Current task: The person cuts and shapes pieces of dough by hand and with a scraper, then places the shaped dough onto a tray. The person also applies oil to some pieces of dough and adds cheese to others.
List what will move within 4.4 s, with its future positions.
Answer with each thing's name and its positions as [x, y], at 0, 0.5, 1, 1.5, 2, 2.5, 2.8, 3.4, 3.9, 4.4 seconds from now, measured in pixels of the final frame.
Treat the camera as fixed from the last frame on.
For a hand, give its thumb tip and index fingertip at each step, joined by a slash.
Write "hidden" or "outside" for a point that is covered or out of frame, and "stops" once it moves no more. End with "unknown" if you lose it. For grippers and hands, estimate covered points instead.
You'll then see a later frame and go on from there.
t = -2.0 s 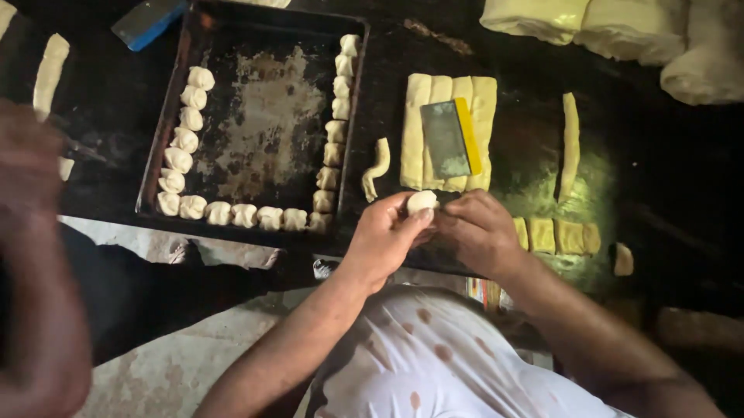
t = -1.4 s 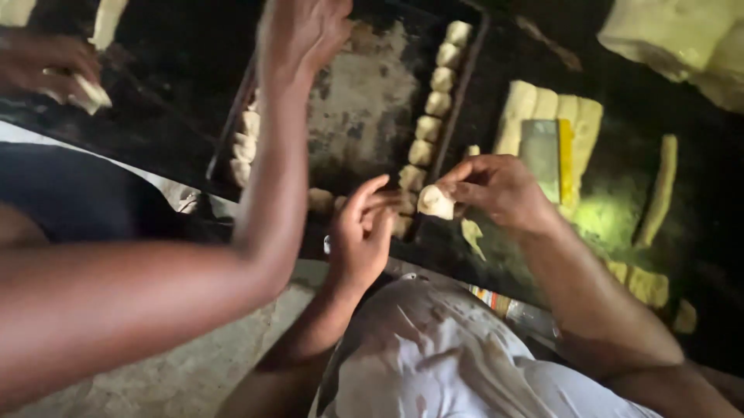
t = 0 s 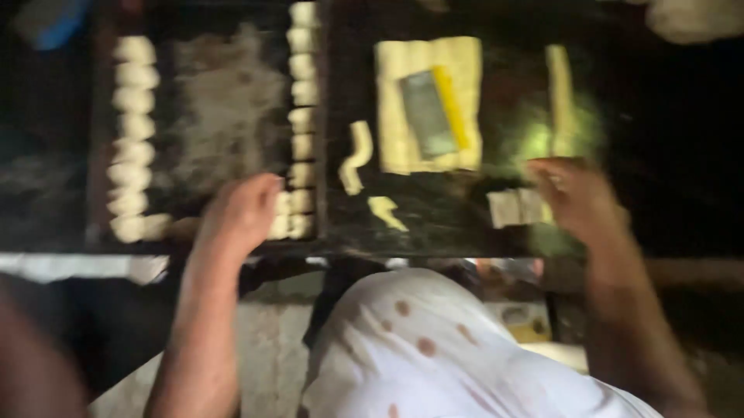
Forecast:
small dough piece: [505, 209] [467, 204] [426, 217] [442, 225] [432, 218] [392, 207] [383, 214] [297, 178] [295, 169] hidden
left hand: [280, 186]/[276, 183] [429, 240]/[434, 235] [430, 219]/[441, 215] [434, 217]/[435, 217] [432, 228]/[438, 205] [396, 207]/[395, 191] [381, 219]/[352, 182] [295, 188]/[287, 157] [296, 166]/[297, 157] [318, 183]/[307, 154]
right hand: [535, 180]/[533, 167] [474, 218]/[490, 201] [440, 212]/[442, 195] [447, 216]/[446, 207] [434, 241]/[451, 216] [408, 228]/[421, 226] [400, 211]/[392, 197] [350, 138]/[340, 129] [469, 170]/[462, 158] [565, 190]/[559, 175]

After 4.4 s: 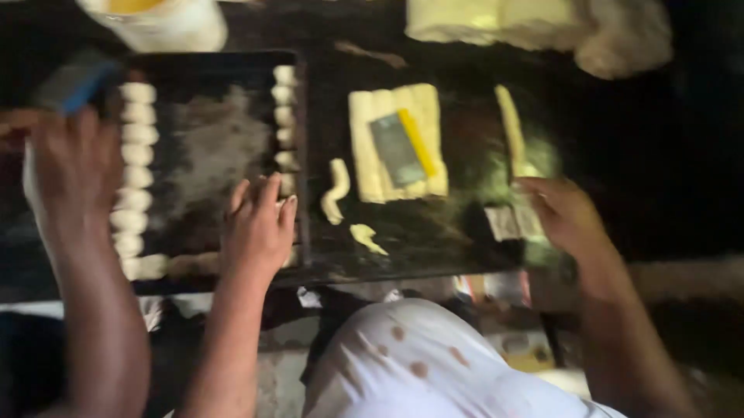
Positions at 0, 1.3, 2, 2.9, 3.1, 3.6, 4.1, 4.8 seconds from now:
small dough piece: [502, 223] [400, 232] [393, 224] [256, 181] [252, 183] [281, 178] [262, 182] [282, 182]
small dough piece: [529, 221] [529, 221] [529, 221] [529, 221] [529, 221] [529, 221] [529, 221] [442, 207]
left hand: [298, 206]/[287, 181] [405, 224]/[405, 214] [397, 233]/[408, 217] [242, 202]/[228, 183] [246, 183]/[236, 163] [285, 173]/[288, 168] [249, 175]/[259, 163] [429, 211]/[445, 216]
right hand: [532, 196]/[525, 183] [419, 246]/[421, 239] [406, 256]/[406, 224] [277, 173]/[277, 170] [309, 151]/[306, 155] [479, 179]/[476, 172] [564, 187]/[558, 173] [445, 250]/[447, 219]

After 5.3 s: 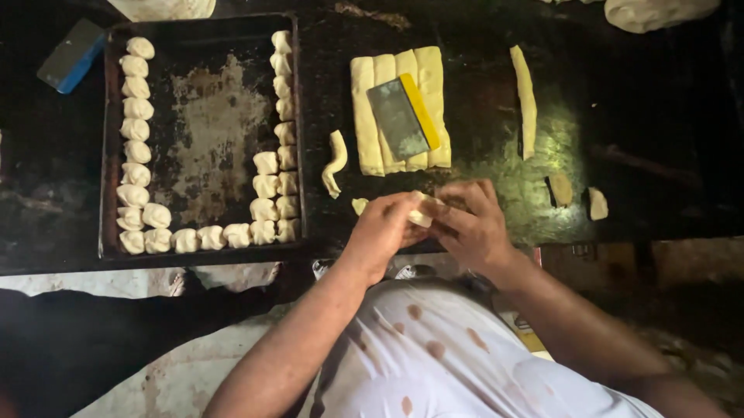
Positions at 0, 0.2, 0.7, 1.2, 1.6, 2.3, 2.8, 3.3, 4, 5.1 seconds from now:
small dough piece: [421, 212] [427, 217] [432, 205] [378, 200] [290, 167] [282, 145] [271, 136] stops
small dough piece: [560, 189] [560, 189] [560, 189] [560, 189] [560, 189] [560, 189] [560, 189] [482, 222] [288, 201] [433, 183]
dough end piece: [598, 203] [598, 203] [598, 203] [598, 203] [598, 203] [598, 203] [598, 203] [598, 203] [598, 203] [481, 193]
left hand: [415, 198]/[429, 207] [418, 205]/[420, 201] [429, 217]/[425, 176] [380, 196]/[386, 191] [277, 204]/[243, 169] [276, 137]/[279, 134] [292, 127]/[286, 116] [351, 200]/[350, 183] [302, 213]/[279, 182] [431, 188]/[437, 178]
right hand: [428, 229]/[426, 201] [430, 229]/[431, 217] [438, 211]/[443, 195] [396, 204]/[395, 204] [308, 163]/[306, 152] [427, 170]/[412, 153] [648, 181]/[644, 158] [485, 223]/[485, 206] [396, 240]/[382, 226] [483, 216]/[482, 195]

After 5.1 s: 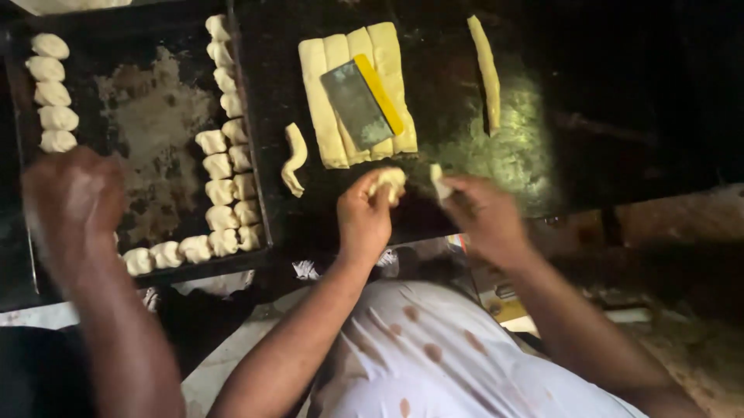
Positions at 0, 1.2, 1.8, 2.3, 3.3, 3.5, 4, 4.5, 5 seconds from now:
small dough piece: [389, 181] [415, 205] [411, 202] [405, 215] [416, 222] [422, 205] [348, 229] [302, 235] [200, 234]
dough end piece: [439, 182] [427, 191] hidden hidden hidden hidden hidden hidden hidden
torn dough scrap: hidden hidden hidden hidden [368, 229] [348, 225] hidden hidden hidden
left hand: [389, 185]/[394, 173] [432, 215]/[432, 205] [401, 199]/[407, 193] [402, 224]/[388, 223] [355, 237]/[338, 242] [344, 236]/[331, 245] [365, 238]/[366, 230] [329, 226]/[336, 219] [214, 208]/[189, 179]
right hand: [445, 206]/[441, 184] [422, 194]/[421, 182] [418, 221]/[415, 212] [426, 213]/[417, 196] [426, 240]/[432, 225] [430, 204]/[420, 186] [359, 211]/[358, 199] [346, 242]/[346, 242] [261, 215]/[249, 203]

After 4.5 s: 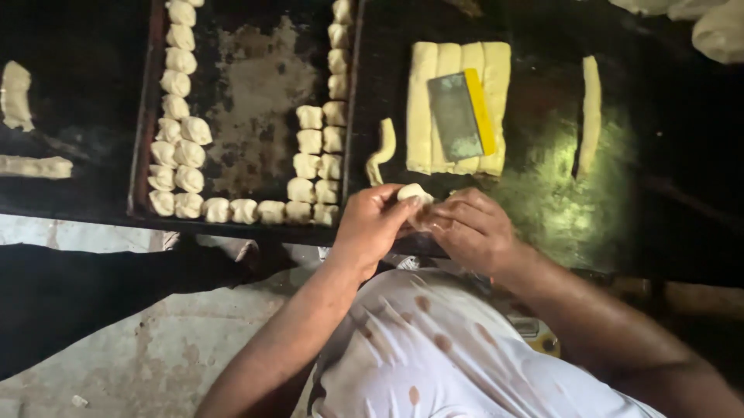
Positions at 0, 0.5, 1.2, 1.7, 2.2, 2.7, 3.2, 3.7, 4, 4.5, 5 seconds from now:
small dough piece: [413, 195] [339, 167] [326, 80] [332, 92] [325, 68] stops
wide dough strip: [495, 104] [495, 104] [495, 104] [495, 104] [495, 104] [495, 104] [508, 94] [493, 114] [476, 106] [578, 173] [548, 203]
small dough scrap: [501, 214] [501, 214] [501, 214] [501, 214] [507, 223] [408, 135] stops
left hand: [417, 201]/[423, 198] [323, 149]/[306, 117] [335, 86]/[332, 73] [332, 78]/[331, 76] [392, 159]/[388, 141] [412, 195]/[413, 174] [398, 198]/[399, 182] [472, 190]/[476, 171] [491, 196]/[493, 181] [508, 185]/[510, 155] [483, 205]/[480, 189]
right hand: [431, 220]/[435, 220] [361, 170]/[354, 155] [415, 81]/[397, 70] [529, 175]/[521, 167] [509, 267]/[507, 229] [456, 144]/[449, 120] [479, 54]/[480, 46] [497, 73]/[508, 57] [470, 69]/[484, 51] [643, 181]/[637, 160] [624, 209]/[628, 184]

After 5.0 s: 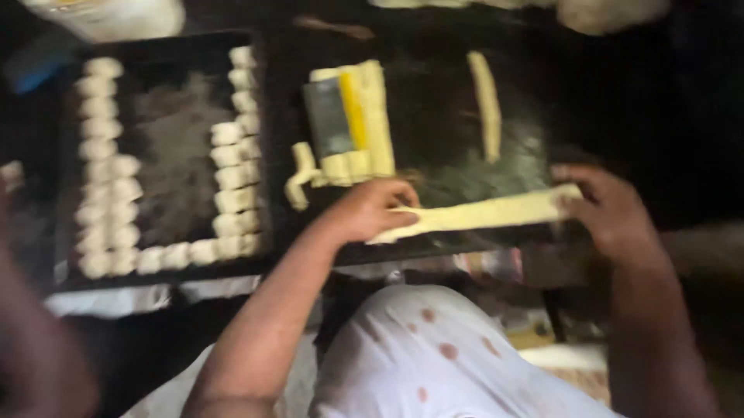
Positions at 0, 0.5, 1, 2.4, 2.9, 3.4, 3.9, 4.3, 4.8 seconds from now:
yellow-handled dough scraper: [335, 113] [335, 113] [335, 113] [335, 113] [347, 96] [422, 225] [450, 213] [525, 193] [592, 184]
wide dough strip: [479, 214] [487, 210] [494, 202] [445, 201] [445, 193] [485, 192] [506, 191] hidden hidden
left hand: [420, 228]/[416, 213] [448, 226]/[441, 211] [444, 216]/[436, 208] [348, 205]/[348, 204] [357, 215]/[355, 212] [375, 215]/[374, 212] [380, 216]/[373, 213] [381, 224]/[385, 208] [383, 231]/[386, 214]
right hand: [558, 202]/[556, 177] [539, 216]/[554, 185] [490, 229]/[503, 196] [366, 263]/[361, 225] [365, 97]/[382, 55] [437, 215]/[458, 183] [464, 206]/[481, 179] [524, 176]/[540, 164] [589, 168]/[602, 156]

